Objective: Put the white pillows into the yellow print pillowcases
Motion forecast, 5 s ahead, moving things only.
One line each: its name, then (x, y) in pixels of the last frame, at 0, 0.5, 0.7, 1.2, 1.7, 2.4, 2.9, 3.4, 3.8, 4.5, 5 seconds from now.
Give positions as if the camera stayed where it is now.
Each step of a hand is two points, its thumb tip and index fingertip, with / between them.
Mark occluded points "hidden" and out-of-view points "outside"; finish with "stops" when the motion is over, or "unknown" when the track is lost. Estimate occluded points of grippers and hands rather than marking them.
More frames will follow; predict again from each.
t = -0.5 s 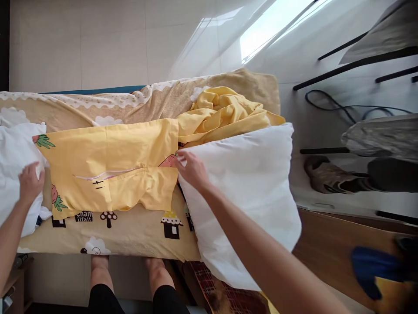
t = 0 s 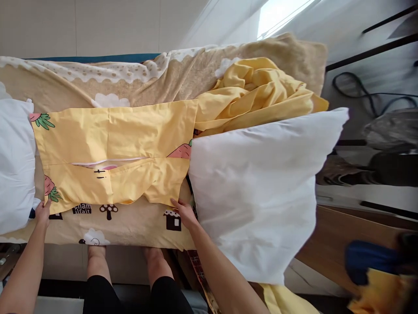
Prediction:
yellow carrot-print pillowcase: (114, 157) (113, 165) (114, 163) (119, 160) stops
right hand: (170, 199)/(169, 202) (186, 204)/(189, 210) (171, 196)/(173, 193) (159, 195)/(167, 184) (107, 156)/(103, 145) (172, 134)/(181, 120) (173, 132)/(184, 121) (92, 148)/(91, 136) (122, 141)/(127, 128) (169, 133)/(179, 120) (121, 158)/(120, 146)

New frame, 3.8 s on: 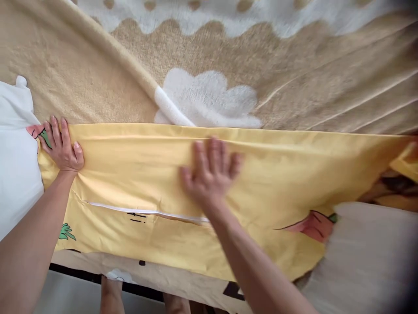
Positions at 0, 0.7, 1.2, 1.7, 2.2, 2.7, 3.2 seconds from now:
right hand: (181, 165)/(197, 141) (306, 166)/(364, 140) (177, 202)/(180, 181) (219, 238)/(237, 228) (213, 266)/(234, 264) (164, 275)/(154, 262) (147, 233)/(142, 217)

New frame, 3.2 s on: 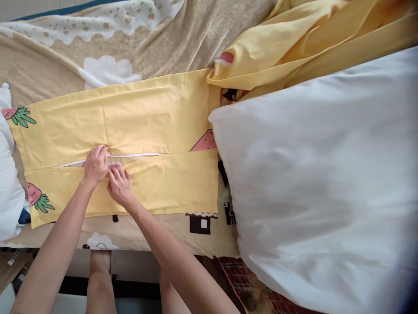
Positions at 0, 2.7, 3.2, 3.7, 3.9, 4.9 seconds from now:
yellow carrot-print pillowcase: (114, 148) (109, 151) (109, 151) (109, 151) (109, 151) (94, 133)
white pillow: (317, 183) (190, 232) (182, 230) (193, 230) (200, 229) (198, 174)
right hand: (110, 181)/(106, 169) (148, 287)/(143, 214) (123, 257)/(116, 226) (135, 266)/(111, 235) (139, 240)/(121, 213) (84, 187)/(81, 186)

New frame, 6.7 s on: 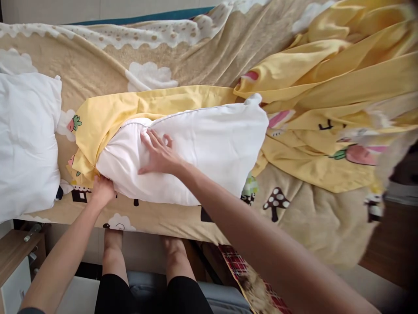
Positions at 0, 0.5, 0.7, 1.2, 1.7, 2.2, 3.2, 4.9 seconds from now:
yellow carrot-print pillowcase: (127, 109) (133, 106) (135, 104) (137, 102) (137, 104) (133, 115) (120, 125) (167, 128)
white pillow: (186, 155) (191, 151) (194, 147) (199, 145) (195, 150) (192, 159) (192, 153) (170, 183)
left hand: (112, 189)/(112, 188) (113, 185)/(111, 185) (118, 188)/(116, 193) (174, 216)/(173, 205) (124, 190)/(127, 195) (113, 129)/(118, 125) (136, 140)/(135, 138) (131, 213)/(115, 181)
right hand: (145, 169)/(147, 131) (145, 187)/(130, 175) (142, 171)/(132, 166) (128, 170)/(124, 171) (136, 180)/(129, 180) (151, 155)/(144, 141) (237, 156)/(233, 142) (186, 232)/(170, 216)

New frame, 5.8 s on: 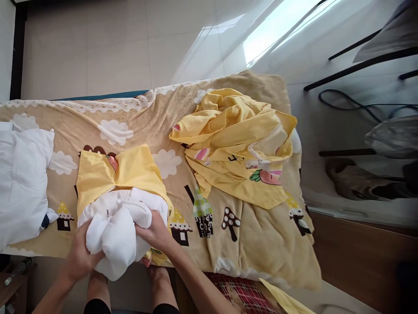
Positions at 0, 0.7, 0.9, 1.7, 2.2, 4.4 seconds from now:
yellow carrot-print pillowcase: (123, 179) (122, 181) (123, 180) (127, 191) (125, 202) (127, 168)
white pillow: (121, 227) (127, 222) (127, 219) (127, 207) (121, 195) (125, 191)
left hand: (108, 243)/(107, 225) (111, 220)/(112, 211) (107, 215)/(109, 215) (94, 188)/(95, 186) (72, 189)/(77, 187) (121, 171)/(121, 164)
right hand: (127, 224)/(126, 217) (114, 243)/(112, 211) (117, 226)/(114, 205) (105, 198)/(107, 192) (109, 181)/(113, 176) (127, 161)/(127, 162)

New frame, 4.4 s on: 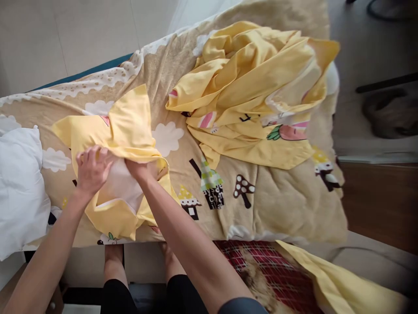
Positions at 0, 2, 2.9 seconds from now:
yellow carrot-print pillowcase: (118, 157) (106, 193) (105, 206)
white pillow: (121, 181) (108, 206) hidden
left hand: (109, 162)/(108, 154) (49, 205)/(43, 208) (31, 246)/(37, 227)
right hand: (117, 149)/(118, 150) (161, 243)/(162, 239) (182, 214)/(164, 190)

